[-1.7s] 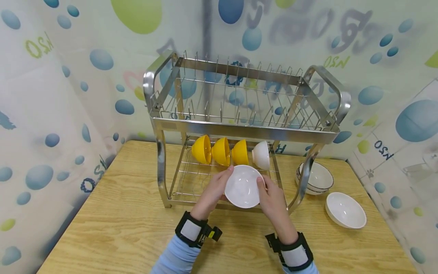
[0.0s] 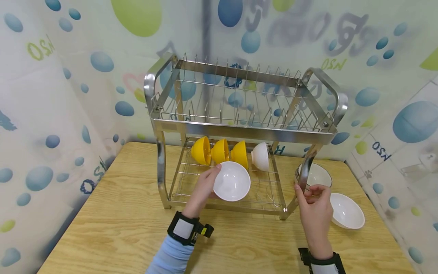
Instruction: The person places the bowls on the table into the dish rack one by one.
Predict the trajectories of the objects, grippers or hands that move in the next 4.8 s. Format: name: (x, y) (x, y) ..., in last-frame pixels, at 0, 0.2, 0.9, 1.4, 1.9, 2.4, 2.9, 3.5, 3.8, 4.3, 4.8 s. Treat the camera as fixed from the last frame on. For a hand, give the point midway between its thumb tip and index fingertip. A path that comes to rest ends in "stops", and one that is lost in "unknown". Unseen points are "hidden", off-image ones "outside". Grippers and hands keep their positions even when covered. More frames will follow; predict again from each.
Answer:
white bowl: (231, 181) (230, 181) (221, 178) (213, 176) (202, 172) (197, 170) (197, 171) (198, 174) (199, 176) stops
left hand: (218, 168) (217, 168) (208, 165) (200, 162) (193, 158) (192, 159) (191, 160) (193, 163) stops
right hand: (300, 187) (300, 187) (292, 189) stops

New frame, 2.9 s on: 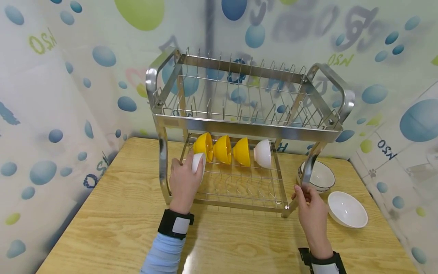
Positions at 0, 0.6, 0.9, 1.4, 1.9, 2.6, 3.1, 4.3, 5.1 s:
white bowl: (198, 168) (200, 171) (201, 173) (202, 174) stops
left hand: (193, 156) (195, 160) (196, 160) (196, 162) (196, 162) (198, 165) (197, 165) (203, 161) (195, 159)
right hand: (294, 187) (294, 187) (294, 187) (295, 187) (294, 187) (294, 187) (295, 187) (305, 185) (323, 187)

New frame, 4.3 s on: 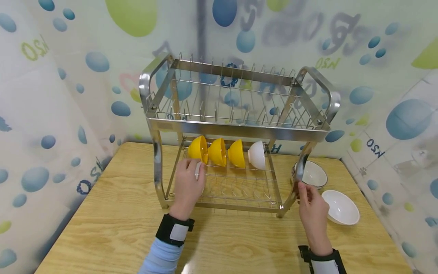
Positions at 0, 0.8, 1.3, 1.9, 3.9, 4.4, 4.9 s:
white bowl: (341, 208) (341, 208) (341, 208) (341, 208) hidden hidden (342, 198)
left hand: (198, 164) (190, 162) (187, 161) (184, 161) (185, 163) (191, 161) (198, 160)
right hand: (297, 185) (315, 185) (329, 190) (340, 193) unknown

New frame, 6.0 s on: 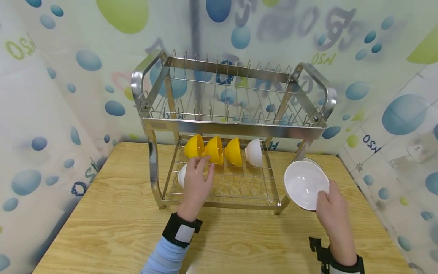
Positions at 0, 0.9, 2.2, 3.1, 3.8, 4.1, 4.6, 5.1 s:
white bowl: (307, 185) (271, 185) (252, 184) (243, 184) (240, 183) stops
left hand: (209, 162) (216, 164) (223, 164) (224, 165) (224, 165) (224, 165) (226, 168) (228, 171)
right hand: (322, 185) (284, 182) (265, 180) (255, 178) stops

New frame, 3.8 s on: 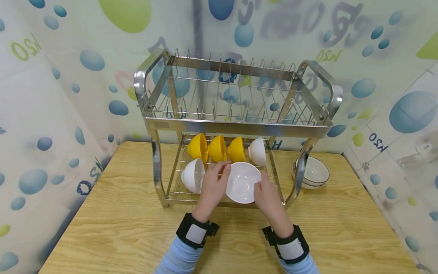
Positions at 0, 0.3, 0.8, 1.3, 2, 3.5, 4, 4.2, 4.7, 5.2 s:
white bowl: (243, 183) (243, 184) (243, 184) (243, 186) (244, 185) (239, 181) (238, 181) (237, 180) (235, 178) (230, 174)
left hand: (227, 164) (227, 164) (229, 167) (232, 171) (231, 172) (226, 168) (224, 168) (224, 169) (221, 166) (218, 162)
right hand: (254, 177) (254, 177) (255, 177) (256, 178) (254, 177) (286, 182) (295, 182) (293, 183) (290, 182) (289, 181)

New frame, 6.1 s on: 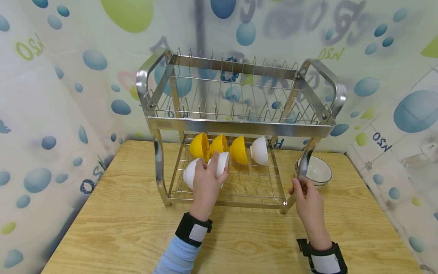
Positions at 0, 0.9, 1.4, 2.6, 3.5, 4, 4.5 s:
white bowl: (221, 167) (221, 171) (221, 173) (220, 177) stops

